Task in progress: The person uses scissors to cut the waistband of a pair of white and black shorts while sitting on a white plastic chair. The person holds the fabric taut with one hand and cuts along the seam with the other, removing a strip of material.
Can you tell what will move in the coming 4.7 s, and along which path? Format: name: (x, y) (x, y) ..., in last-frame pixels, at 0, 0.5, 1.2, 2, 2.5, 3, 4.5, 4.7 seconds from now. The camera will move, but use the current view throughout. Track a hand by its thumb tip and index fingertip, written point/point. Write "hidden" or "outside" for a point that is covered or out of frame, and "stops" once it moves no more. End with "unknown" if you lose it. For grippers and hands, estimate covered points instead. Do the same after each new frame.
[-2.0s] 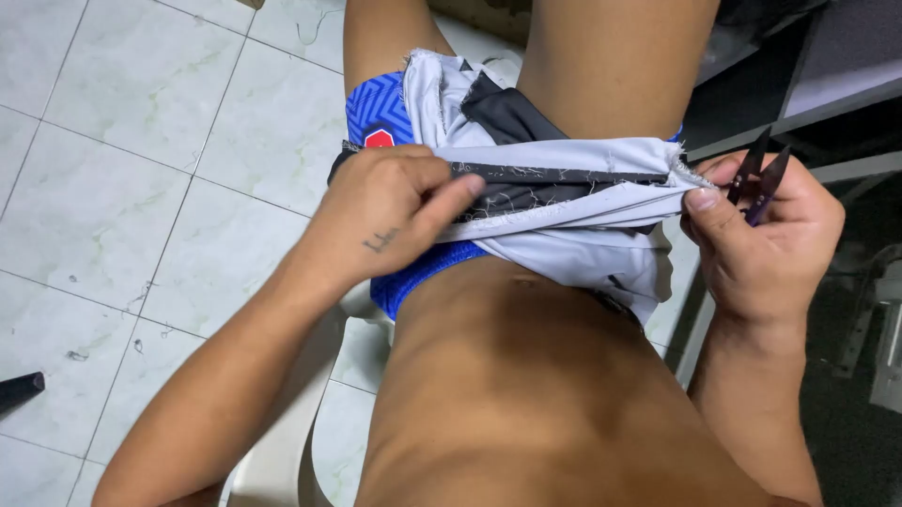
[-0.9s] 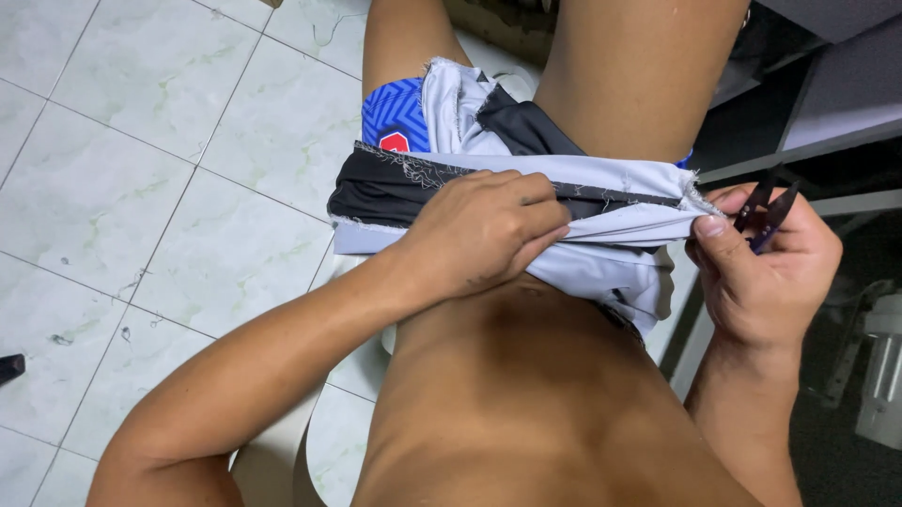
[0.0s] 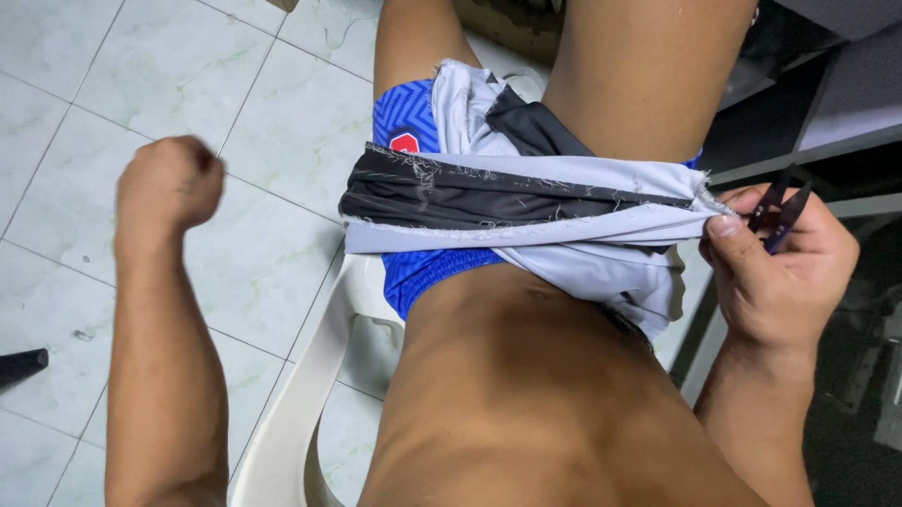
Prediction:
white and black shorts: (543, 206) (535, 204) (534, 208) (532, 204) stops
left hand: (207, 167)/(207, 179) (123, 209)/(94, 199) (489, 247)/(468, 231) (358, 216)/(355, 215) (156, 224)/(159, 210) (431, 245)/(427, 215) (399, 235)/(377, 238) (394, 224)/(393, 229)
right hand: (717, 211)/(739, 205) (717, 207)/(737, 204) (715, 207)/(735, 204) (718, 206)/(737, 205) (724, 210)/(740, 206) (723, 209)/(741, 204) (743, 209)/(744, 201) (740, 211)/(743, 200)

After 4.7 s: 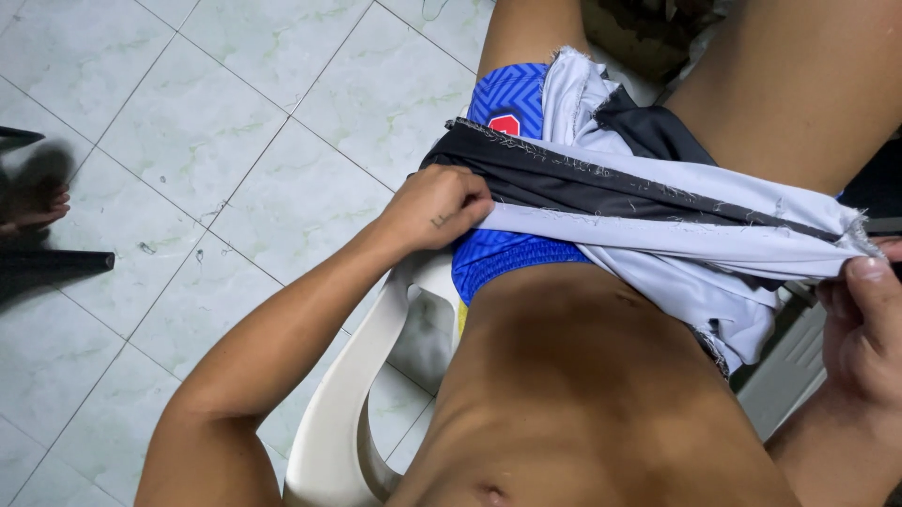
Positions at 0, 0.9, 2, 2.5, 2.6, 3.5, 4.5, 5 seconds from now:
left hand: (487, 204)/(481, 209) (448, 193)/(442, 203) (465, 202)/(463, 203) (483, 206)/(484, 199) (487, 206)/(487, 201) (494, 205)/(492, 203) (467, 202)/(462, 198) (494, 204)/(492, 202)
right hand: (872, 265)/(876, 253) (862, 263)/(857, 258) (859, 262)/(855, 243) (861, 263)/(857, 288) (861, 262)/(853, 259) (860, 265)/(856, 266) (863, 266)/(862, 255) (865, 265)/(862, 263)

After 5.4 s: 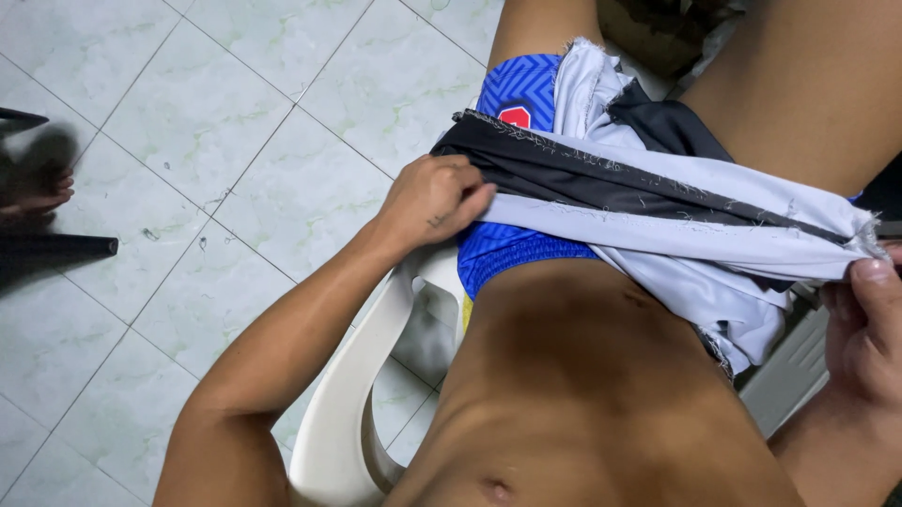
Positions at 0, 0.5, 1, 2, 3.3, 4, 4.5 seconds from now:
left hand: (490, 187)/(468, 198) (530, 198)/(528, 200) (440, 160)/(441, 164) (573, 217)/(560, 191) (608, 231)/(622, 200) (624, 187)/(630, 191) (462, 164)/(459, 169)
right hand: (875, 269)/(879, 258) (873, 272)/(878, 264) (866, 275)/(876, 267) (872, 268)/(891, 261) (865, 264)/(887, 265) (856, 259)/(872, 263) outside

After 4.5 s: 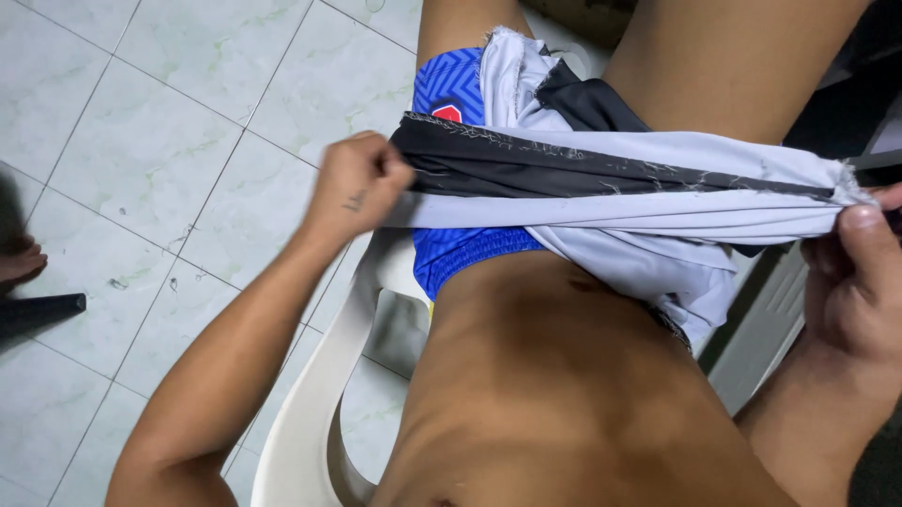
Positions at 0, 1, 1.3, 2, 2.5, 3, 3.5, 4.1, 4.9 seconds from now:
white and black shorts: (592, 186) (620, 152) (615, 150) (603, 163) (600, 178) (599, 177) (599, 182) stops
small purple thread scissors: (858, 218) (879, 229) (876, 226) (855, 232) stops
left hand: (397, 171)/(395, 177) (642, 223)/(612, 221) (651, 225)/(632, 227) (666, 237)/(667, 245) (670, 270)/(659, 284) (635, 237)/(626, 253) (639, 254)/(619, 247) (624, 244)/(624, 244) (628, 254)/(624, 235)
right hand: (863, 213)/(870, 210) (814, 223)/(836, 219) (809, 223)/(832, 219) (789, 230)/(812, 224) (776, 237)/(804, 231) stops

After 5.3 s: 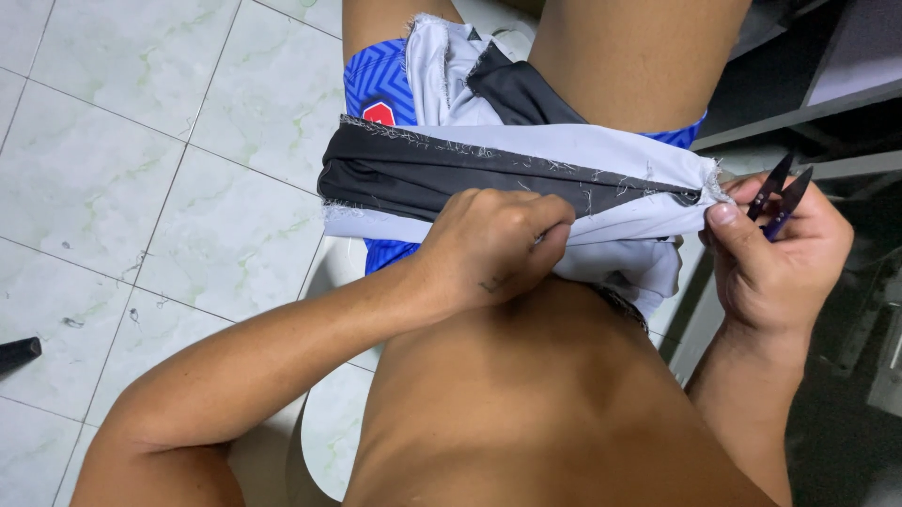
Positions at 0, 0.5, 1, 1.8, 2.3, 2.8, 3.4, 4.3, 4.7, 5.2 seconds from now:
white and black shorts: (528, 172) (532, 156) (533, 180) (547, 181) (532, 182) (533, 182) (531, 183) (519, 181) stops
left hand: (552, 224)/(541, 238) (518, 218)/(510, 216) (459, 192)/(436, 202) (511, 209)/(532, 192) (484, 195)/(477, 191) (496, 199)/(499, 198) (386, 189)/(386, 185) (415, 211)/(403, 219) (469, 222)/(444, 229) (458, 222)/(438, 224)

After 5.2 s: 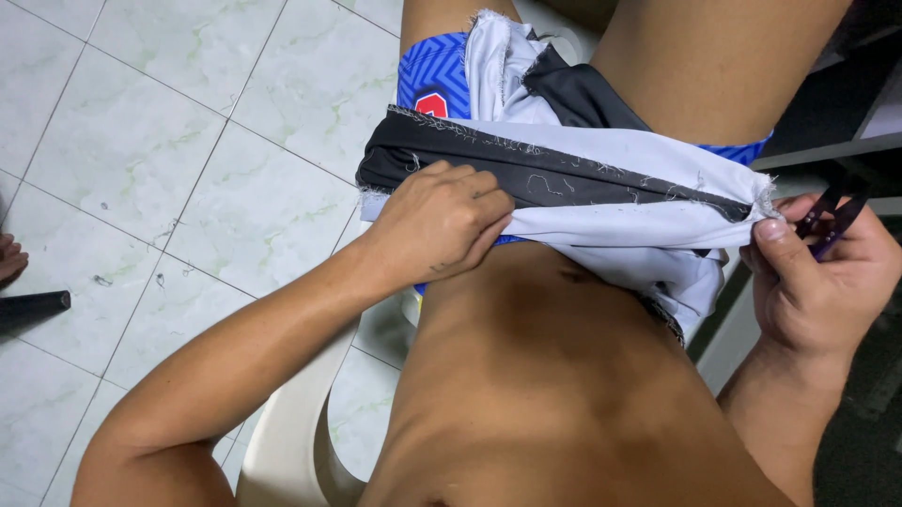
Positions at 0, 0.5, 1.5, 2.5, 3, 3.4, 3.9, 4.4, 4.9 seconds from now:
white and black shorts: (571, 183) (568, 183) (565, 183) (565, 183) (626, 155) (657, 125) (593, 150) (565, 155) (571, 177)
small purple thread scissors: (830, 223) (827, 222) (823, 223) (822, 222) (785, 211) (752, 202) (706, 189) (619, 180) (620, 173)
left hand: (509, 218)/(487, 218) (486, 207)/(457, 211) (486, 218)/(468, 223) (454, 208)/(431, 212) (444, 133)/(443, 139) (590, 132)/(579, 137) (536, 158)/(518, 175) (538, 173)/(538, 193) (551, 187)/(569, 153)

